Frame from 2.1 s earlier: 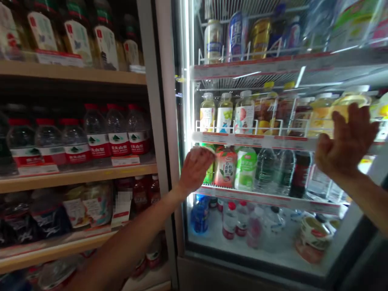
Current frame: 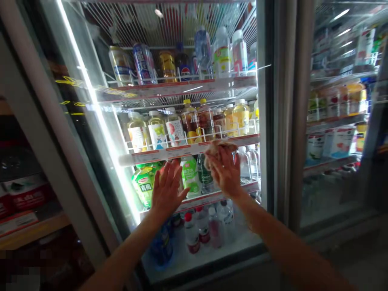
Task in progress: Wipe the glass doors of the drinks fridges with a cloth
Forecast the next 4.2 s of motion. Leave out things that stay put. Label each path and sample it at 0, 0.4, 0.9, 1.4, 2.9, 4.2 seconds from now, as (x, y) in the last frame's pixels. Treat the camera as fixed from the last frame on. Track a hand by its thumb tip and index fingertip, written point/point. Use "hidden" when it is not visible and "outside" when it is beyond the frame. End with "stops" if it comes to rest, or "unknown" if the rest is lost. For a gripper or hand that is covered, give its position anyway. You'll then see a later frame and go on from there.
small brownish cleaning cloth: (219, 152) (217, 161) (235, 163) (241, 164) (215, 197) (196, 202)
left hand: (191, 185)/(185, 166) (190, 185)/(184, 168) (188, 192)/(183, 175) (189, 197)/(184, 177) (184, 218)/(184, 200) (182, 227)/(182, 209)
right hand: (219, 166)/(216, 152) (216, 175)/(210, 164) (225, 179)/(222, 165) (224, 181)/(220, 168) (220, 205)/(213, 195) (201, 213)/(192, 201)

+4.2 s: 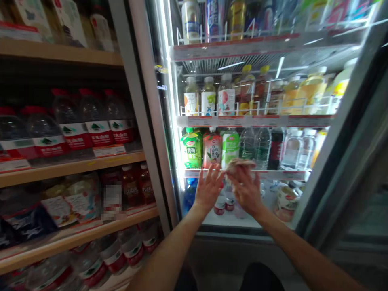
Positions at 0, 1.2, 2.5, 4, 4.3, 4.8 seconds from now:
small brownish cleaning cloth: (240, 169) (261, 160) (283, 118) (313, 54) (248, 90) (233, 122)
left hand: (221, 186)/(225, 171) (193, 175)/(185, 158) (226, 137)/(219, 117) (212, 116)/(203, 93) (252, 102)/(253, 79) (218, 118)/(231, 110)
right hand: (243, 179)/(236, 166) (256, 168)/(250, 157) (287, 127)/(280, 119) (271, 85)/(276, 65) (238, 119)/(230, 107) (273, 113)/(279, 91)

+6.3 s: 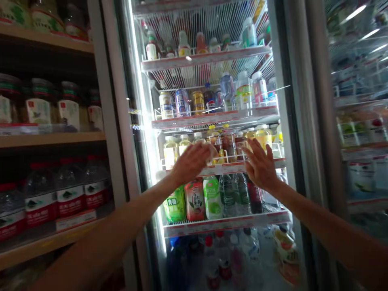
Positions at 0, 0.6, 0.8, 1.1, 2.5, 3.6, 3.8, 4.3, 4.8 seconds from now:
small brownish cleaning cloth: (206, 151) (248, 146) (252, 125) (273, 126) (174, 195) (201, 170) (220, 185) (252, 201) (278, 175)
left hand: (201, 160)/(207, 147) (240, 153)/(248, 142) (256, 144)/(261, 132) (276, 145)/(281, 133) (165, 191)/(176, 185) (201, 191)/(208, 180) (213, 196)/(223, 187) (242, 197)/(254, 191) (269, 196)/(284, 186)
right hand: (245, 161)/(240, 147) (275, 157)/(273, 140) (289, 152)/(290, 133) (311, 150)/(315, 129) (211, 164)/(205, 150) (236, 191)/(229, 178) (245, 193)/(239, 179) (269, 193)/(266, 176) (307, 197)/(306, 178)

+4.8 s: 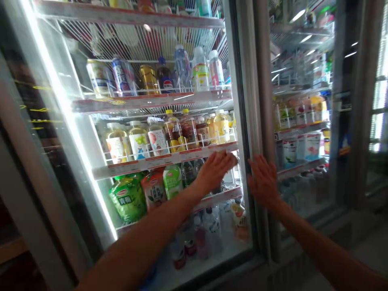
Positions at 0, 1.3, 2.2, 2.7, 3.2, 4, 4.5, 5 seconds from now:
small brownish cleaning cloth: (229, 159) (166, 200) (117, 207) (121, 170) (180, 136) (223, 118) (212, 100) (194, 87)
left hand: (222, 179)/(234, 168) (156, 198)/(169, 189) (110, 208)/(121, 197) (129, 203)/(105, 180) (123, 205)/(95, 186) (116, 186)/(87, 166) (102, 154)/(75, 134) (100, 146)/(67, 126)
right hand: (249, 175)/(249, 160) (190, 184)/(185, 167) (167, 190)/(156, 176) (111, 192)/(105, 175) (171, 159)/(167, 139) (206, 130)/(212, 110) (201, 115)/(204, 97) (188, 104)/(185, 85)

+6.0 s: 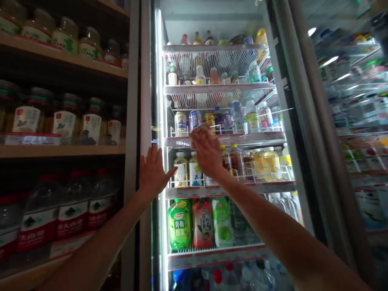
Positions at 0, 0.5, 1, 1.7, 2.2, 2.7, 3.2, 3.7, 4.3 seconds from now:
small brownish cleaning cloth: (201, 134) (194, 138) (218, 148) (253, 159) (278, 166) (290, 178) (297, 190) (297, 204) (253, 239)
left hand: (176, 164)/(160, 148) (182, 171)/(165, 149) (180, 179)/(167, 158) (200, 191)/(190, 168) (210, 198)/(201, 174) (213, 209)/(206, 184) (214, 221)/(210, 197) (220, 236)/(217, 210) (232, 266)/(227, 237)
right hand: (199, 151)/(193, 136) (192, 158)/(185, 143) (214, 164)/(210, 149) (248, 173)/(245, 159) (267, 178)/(265, 165) (274, 188)/(275, 174) (279, 200)/(281, 184) (282, 213)/(287, 197) (260, 256)/(249, 239)

